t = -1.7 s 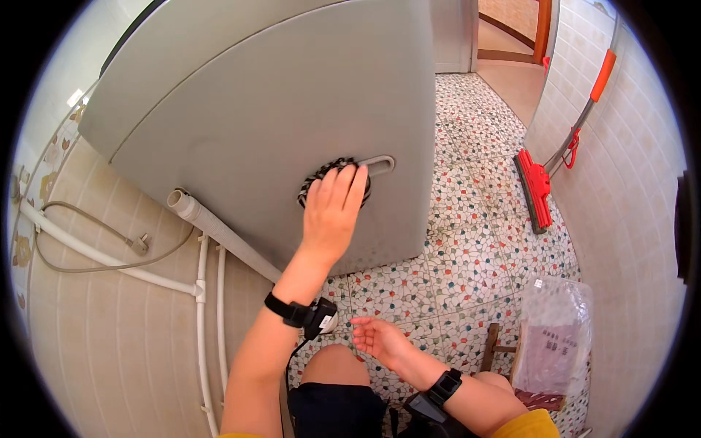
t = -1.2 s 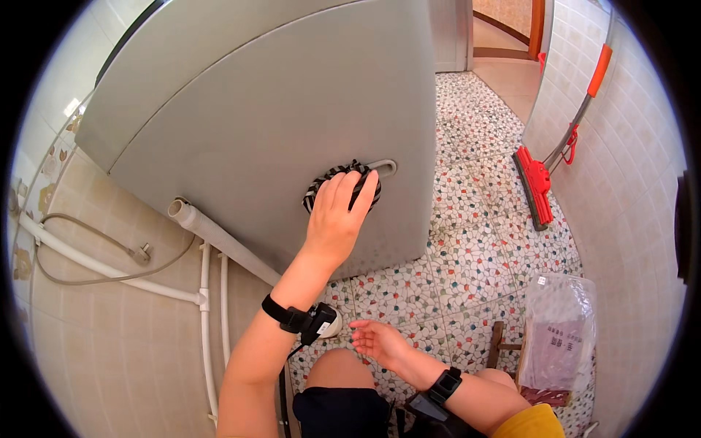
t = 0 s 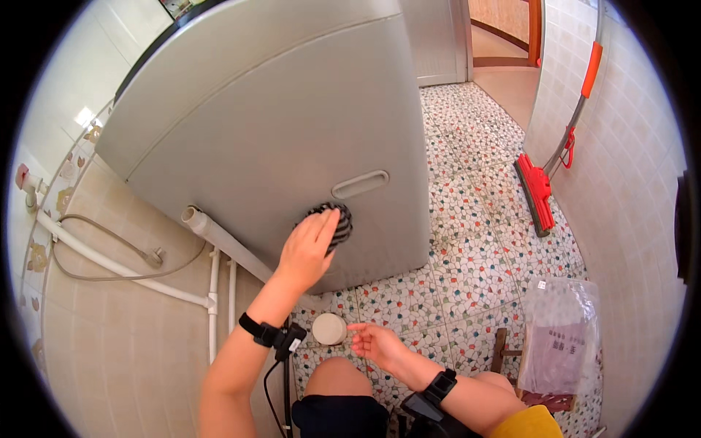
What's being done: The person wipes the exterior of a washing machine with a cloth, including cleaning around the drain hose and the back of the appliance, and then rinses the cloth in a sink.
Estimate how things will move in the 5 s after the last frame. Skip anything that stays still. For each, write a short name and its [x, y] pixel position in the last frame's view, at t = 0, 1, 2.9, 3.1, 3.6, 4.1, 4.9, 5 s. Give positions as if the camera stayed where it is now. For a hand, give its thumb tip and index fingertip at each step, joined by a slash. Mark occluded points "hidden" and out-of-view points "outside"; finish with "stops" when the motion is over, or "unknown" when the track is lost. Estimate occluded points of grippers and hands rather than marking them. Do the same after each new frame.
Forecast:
black and grey striped cloth: [330, 224] [369, 158] [347, 180] [347, 110] [308, 109] [343, 259] [375, 299] [374, 302]
left hand: [331, 247]/[340, 210] [372, 190]/[376, 139] [333, 195]/[338, 145] [358, 135]/[368, 76] [318, 132]/[318, 70] [343, 257]/[339, 237] [356, 299]/[359, 291] [356, 306]/[358, 294]
right hand: [363, 331]/[350, 328] [365, 330]/[352, 326] [369, 325]/[356, 322] [368, 324]/[355, 319] [368, 322]/[354, 317] [397, 291]/[392, 282] [396, 284]/[392, 281] [390, 291]/[386, 284]

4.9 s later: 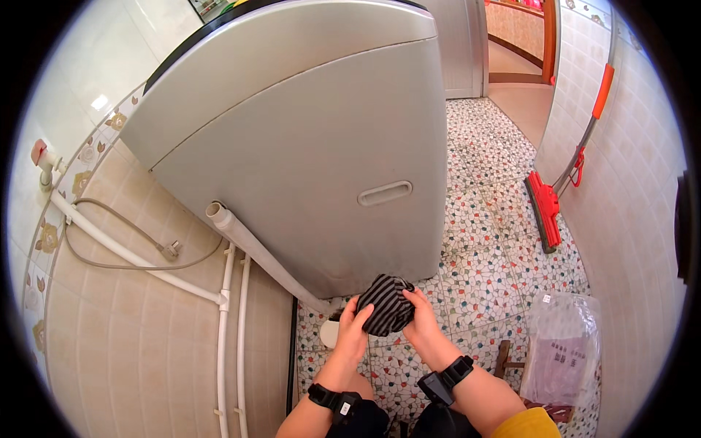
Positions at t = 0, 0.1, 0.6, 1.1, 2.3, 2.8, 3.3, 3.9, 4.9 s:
black and grey striped cloth: [386, 304] [384, 308] [384, 303] [360, 268] [390, 56] [398, 60] [394, 80] [302, 98] [276, 162]
left hand: [368, 304]/[370, 296] [367, 310]/[369, 299] [366, 305]/[376, 297] [361, 272]/[351, 256] [415, 78]/[420, 63] [416, 82]/[428, 63] [411, 103]/[424, 82] [323, 121]/[338, 93] [299, 170]/[302, 161]
right hand: [406, 291]/[402, 288] [400, 297]/[397, 291] [403, 291]/[400, 284] [409, 288]/[406, 287] [397, 302]/[394, 291] [398, 299]/[394, 289] [395, 302]/[392, 292] [394, 307]/[390, 297] [385, 316]/[380, 305]

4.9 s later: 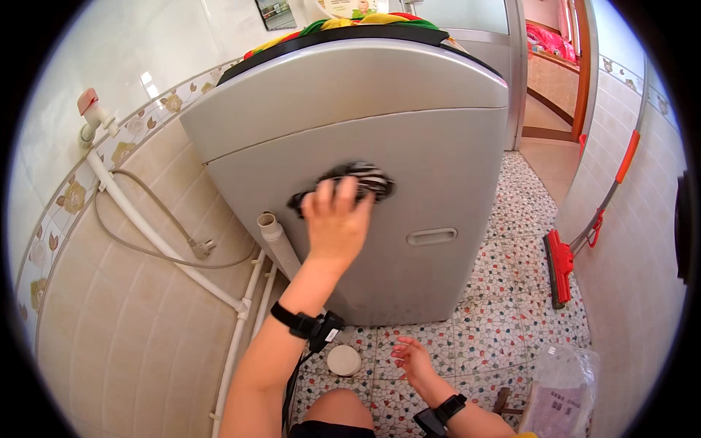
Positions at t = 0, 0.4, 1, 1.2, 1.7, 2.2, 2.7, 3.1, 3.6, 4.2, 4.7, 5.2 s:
black and grey striped cloth: [344, 188] [397, 197] [368, 201] [385, 272] [402, 251] [380, 255] [403, 249] [457, 244] [400, 252] [369, 271] [464, 242] [382, 305]
left hand: [364, 201]/[369, 193] [417, 217]/[426, 205] [389, 217]/[393, 212] [397, 287]/[401, 279] [418, 272]/[422, 266] [396, 273]/[402, 266] [421, 269]/[426, 263] [470, 259]/[472, 254] [416, 266]/[424, 262] [384, 283]/[390, 278] [476, 256]/[481, 246] [385, 320]/[398, 314]
right hand: [403, 351]/[400, 339] [406, 350]/[401, 342] [404, 355]/[400, 344] [407, 352]/[402, 344] [410, 359]/[404, 350] [415, 358]/[409, 350] [411, 358]/[406, 348] [421, 359]/[416, 349] [428, 354]/[423, 345] [426, 353]/[421, 343] [434, 350]/[432, 338] [433, 347]/[433, 337]

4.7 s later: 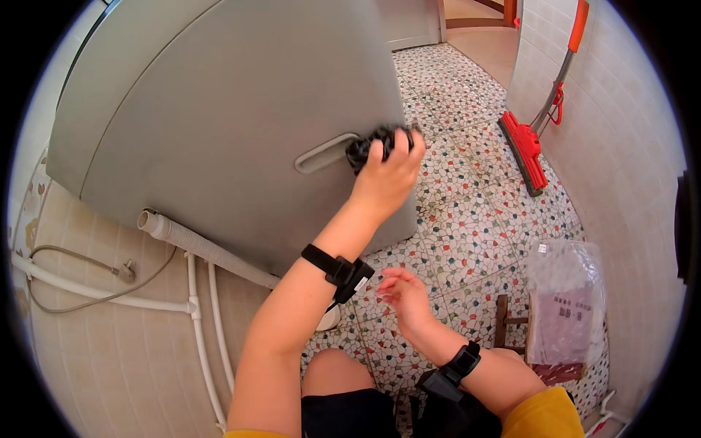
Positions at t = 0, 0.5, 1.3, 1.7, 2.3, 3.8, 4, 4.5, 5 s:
black and grey striped cloth: [381, 147] [322, 248] [333, 211] [352, 228] [312, 218] [346, 271] [337, 278] [348, 266] [351, 283]
left hand: [404, 160]/[406, 145] [331, 264]/[343, 253] [359, 222]/[362, 212] [368, 238]/[373, 231] [324, 224]/[329, 218] [340, 268]/[337, 259] [324, 277]/[324, 267] [319, 281]/[323, 277] [309, 290]/[318, 281]
right hand: [393, 286]/[386, 272] [392, 282]/[388, 270] [389, 278]/[385, 267] [386, 280]/[381, 267] [384, 290]/[378, 278] [392, 266]/[388, 263] [358, 294]/[360, 297] [398, 248]/[396, 248] [389, 271]/[395, 278]

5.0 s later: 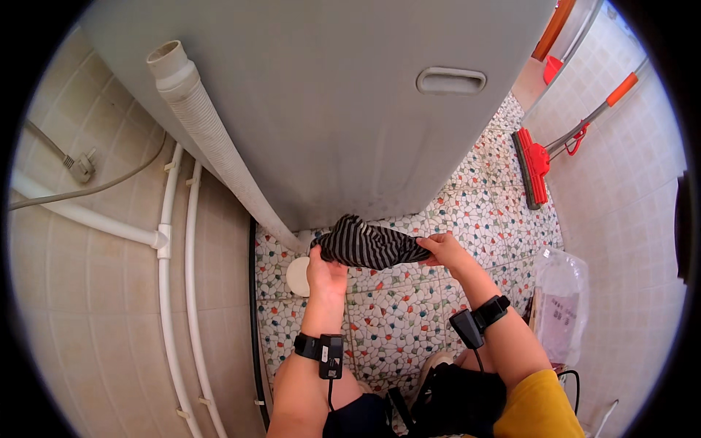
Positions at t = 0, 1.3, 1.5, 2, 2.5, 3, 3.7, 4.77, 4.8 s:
black and grey striped cloth: [369, 244] [360, 192] [361, 199] [363, 205] [361, 195] [365, 202] [364, 194] [392, 241] [420, 217]
left hand: [316, 244]/[327, 236] [340, 236]/[346, 228] [340, 233]/[346, 224] [345, 236]/[343, 226] [342, 235]/[337, 223] [350, 233]/[342, 219] [350, 230]/[343, 215] [350, 230]/[356, 233] [351, 230]/[356, 232]
right hand: [417, 239]/[418, 248] [382, 180]/[385, 147] [384, 185]/[386, 154] [382, 193]/[396, 169] [383, 185]/[396, 153] [384, 194]/[393, 163] [381, 192]/[390, 160] [414, 222]/[416, 211] [427, 212]/[430, 202]

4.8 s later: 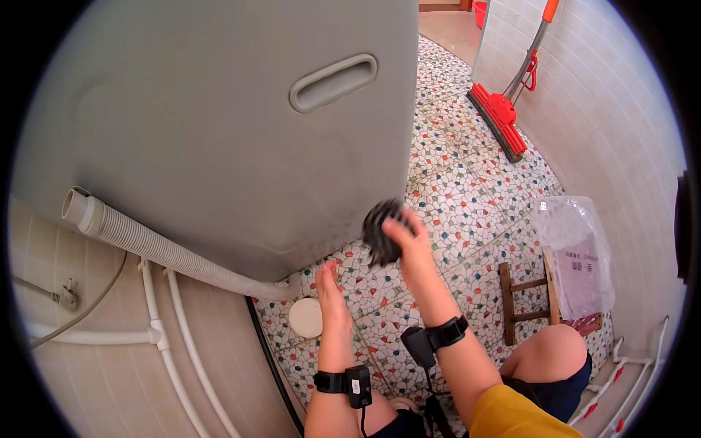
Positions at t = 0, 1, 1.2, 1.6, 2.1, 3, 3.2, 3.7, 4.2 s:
black and grey striped cloth: [386, 230] [394, 170] [389, 149] [389, 160] [431, 132] [381, 165] [390, 205] [389, 174] [384, 201]
left hand: [325, 265]/[333, 263] [338, 275]/[335, 264] [341, 277]/[337, 265] [346, 276]/[344, 264] [345, 278]/[341, 265] [343, 281]/[341, 269] stops
right hand: [389, 223]/[393, 209] [383, 182]/[393, 157] [377, 177]/[393, 143] [376, 183]/[394, 145] [419, 143]/[461, 113] [365, 173]/[391, 150] [379, 207]/[399, 187] [381, 178]/[397, 153] [376, 205]/[391, 179]

